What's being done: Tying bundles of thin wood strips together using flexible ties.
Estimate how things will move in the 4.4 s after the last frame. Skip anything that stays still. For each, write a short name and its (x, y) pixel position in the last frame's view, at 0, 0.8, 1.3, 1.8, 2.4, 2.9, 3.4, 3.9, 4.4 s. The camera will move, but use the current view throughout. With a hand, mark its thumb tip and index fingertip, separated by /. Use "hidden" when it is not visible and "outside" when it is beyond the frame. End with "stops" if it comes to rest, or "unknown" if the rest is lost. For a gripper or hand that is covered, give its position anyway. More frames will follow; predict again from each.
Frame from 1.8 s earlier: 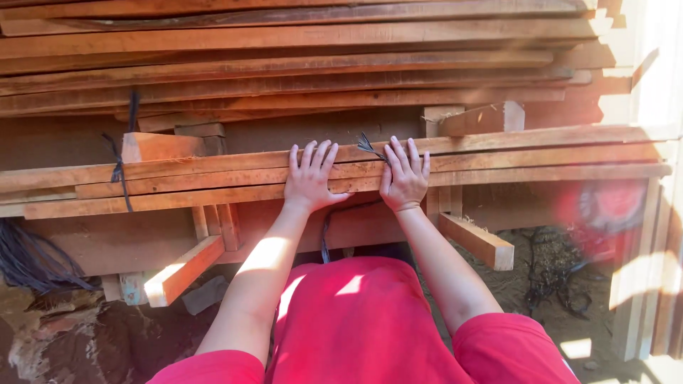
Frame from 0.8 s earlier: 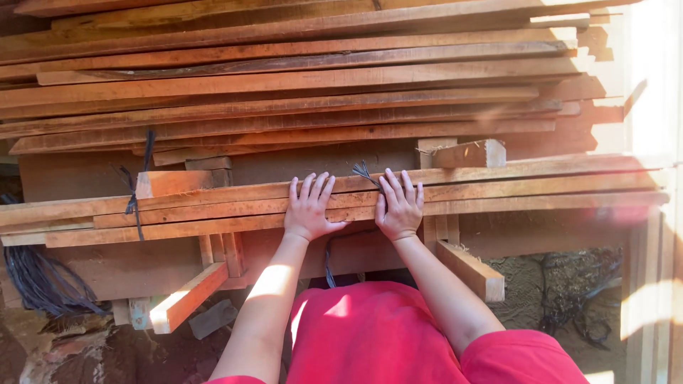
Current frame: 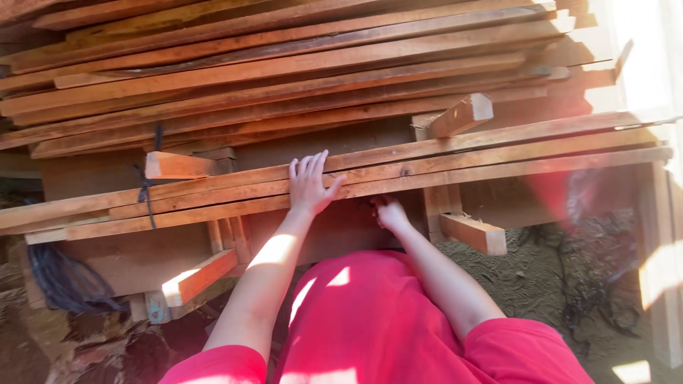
black flexible tie: (351, 210) (359, 216) (357, 218) (378, 229) (380, 231) (403, 230) (392, 247) (390, 237) (368, 132)
left hand: (345, 179)/(326, 151) (366, 148)/(361, 157) (358, 152)/(360, 156) (363, 132)/(367, 130) (364, 154)/(366, 143) (365, 156)/(365, 153) (361, 145)/(363, 148) (351, 150)/(346, 164) (377, 131)/(379, 148)
right hand: (376, 200)/(372, 203) (373, 198)/(381, 190) (368, 196)/(371, 191) (382, 201)/(380, 216) (387, 199)/(389, 200) (387, 187)/(390, 187) (387, 219)/(393, 218) (382, 198)/(382, 195) (378, 206)/(376, 210)

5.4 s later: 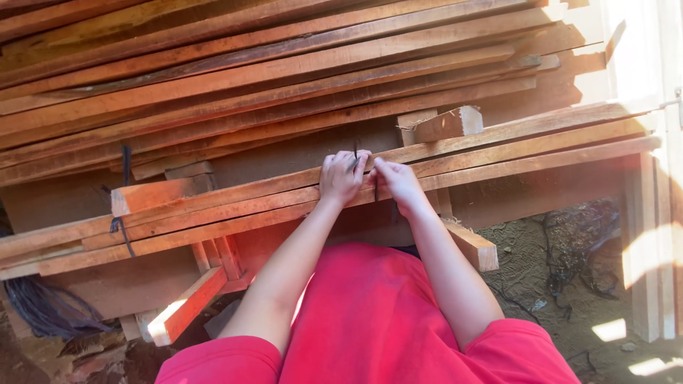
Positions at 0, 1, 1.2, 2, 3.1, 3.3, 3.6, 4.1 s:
black flexible tie: (372, 175) (357, 161) (358, 161) (352, 141) (357, 158) (361, 161) (361, 167) (365, 154)
left hand: (365, 158)/(367, 159) (349, 147)/(363, 162) (354, 148)/(367, 157) (373, 149)/(372, 146) (362, 162)/(362, 158) (363, 160)/(362, 156) (363, 158)/(360, 155) (363, 147)/(360, 154)
right hand: (374, 160)/(371, 172) (350, 180)/(358, 169) (359, 172)/(358, 167) (362, 158)/(357, 163) (368, 164)/(360, 158) (369, 165)/(364, 165) (361, 173)/(360, 169) (366, 157)/(358, 162)

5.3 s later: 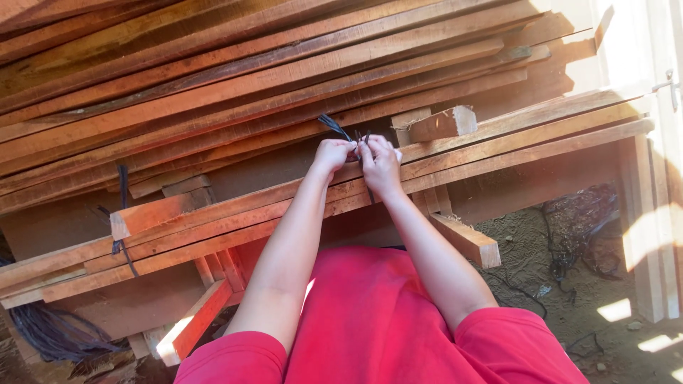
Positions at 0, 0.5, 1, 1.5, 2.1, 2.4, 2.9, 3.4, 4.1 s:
black flexible tie: (357, 147) (359, 166) (362, 164) (364, 162) (366, 165) (364, 167) (365, 161) stops
left hand: (358, 145)/(359, 145) (353, 141)/(357, 146) (363, 139)/(368, 149) (355, 140)/(362, 146) (357, 140)/(363, 142) (350, 126)/(355, 135) (365, 158)/(362, 157) (362, 157)/(361, 161) (367, 154)/(365, 159)
right hand: (362, 144)/(359, 156) (357, 182)/(356, 185) (357, 181)/(359, 184) (372, 157)/(370, 171) (371, 172)/(371, 182) (366, 179)/(369, 182) (374, 168)/(371, 177) (363, 133)/(365, 143) (373, 140)/(375, 150)

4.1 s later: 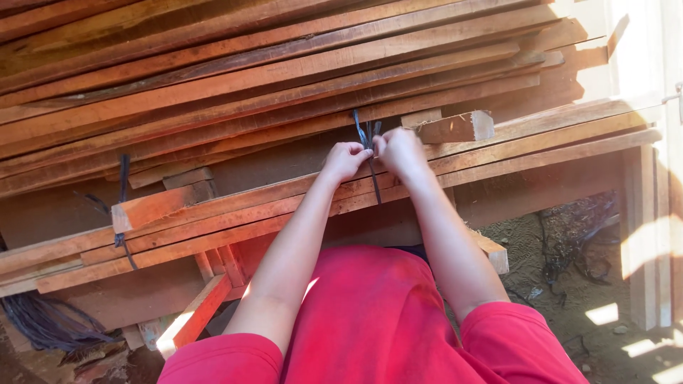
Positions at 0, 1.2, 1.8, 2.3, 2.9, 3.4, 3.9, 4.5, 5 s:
left hand: (370, 155)/(367, 159) (367, 151)/(367, 157) (364, 154)/(367, 159) (369, 151)/(365, 159) (347, 126)/(357, 135) (361, 138)/(355, 150) (371, 145)/(372, 161) (369, 143)/(371, 154) (368, 156)/(363, 164)
right hand: (376, 141)/(378, 152) (367, 160)/(369, 154) (368, 169)/(366, 172) stops

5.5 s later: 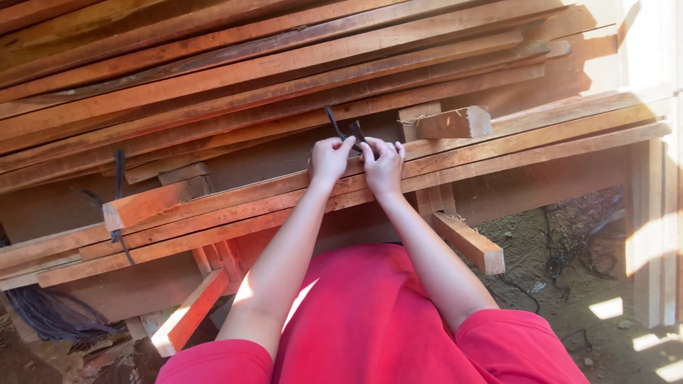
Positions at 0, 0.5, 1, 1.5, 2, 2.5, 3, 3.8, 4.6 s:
left hand: (351, 140)/(349, 154) (367, 134)/(372, 137) (363, 155)/(364, 151) (362, 154)/(361, 150) (360, 155)/(361, 151) (361, 152)/(360, 150) (359, 152)/(358, 150) (360, 135)/(355, 142) (366, 139)/(363, 142)
right hand: (361, 146)/(361, 143) (361, 151)/(360, 148) (366, 148)/(365, 149) (362, 152)/(371, 147) (366, 154)/(366, 152) (354, 163)/(366, 160) (365, 156)/(368, 153) (360, 168)/(369, 175) (360, 158)/(368, 165)

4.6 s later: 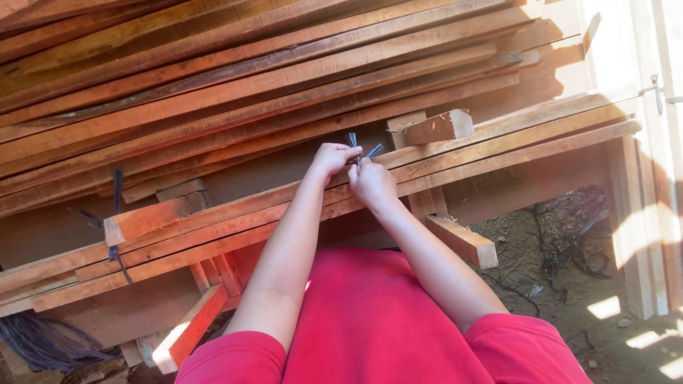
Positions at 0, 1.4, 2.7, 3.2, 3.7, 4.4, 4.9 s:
bundle of thin wood strips: (339, 193) (339, 193) (289, 204) (299, 225) (307, 224) (303, 231) (295, 234)
black flexible tie: (356, 161) (354, 162) (361, 165) (378, 208) (393, 209) (389, 217) (385, 221)
left hand: (360, 151)/(357, 153) (354, 150)/(353, 150) (274, 203)/(262, 186) (288, 243)/(270, 223) (293, 252)/(275, 214) (292, 251)/(270, 224) (262, 270)/(275, 274)
right hand: (354, 168)/(362, 176) (355, 172)/(363, 180) (293, 206)/(310, 178) (316, 242)/(318, 204) (335, 239)/(330, 203) (331, 247)/(324, 209) (324, 248)/(318, 210)

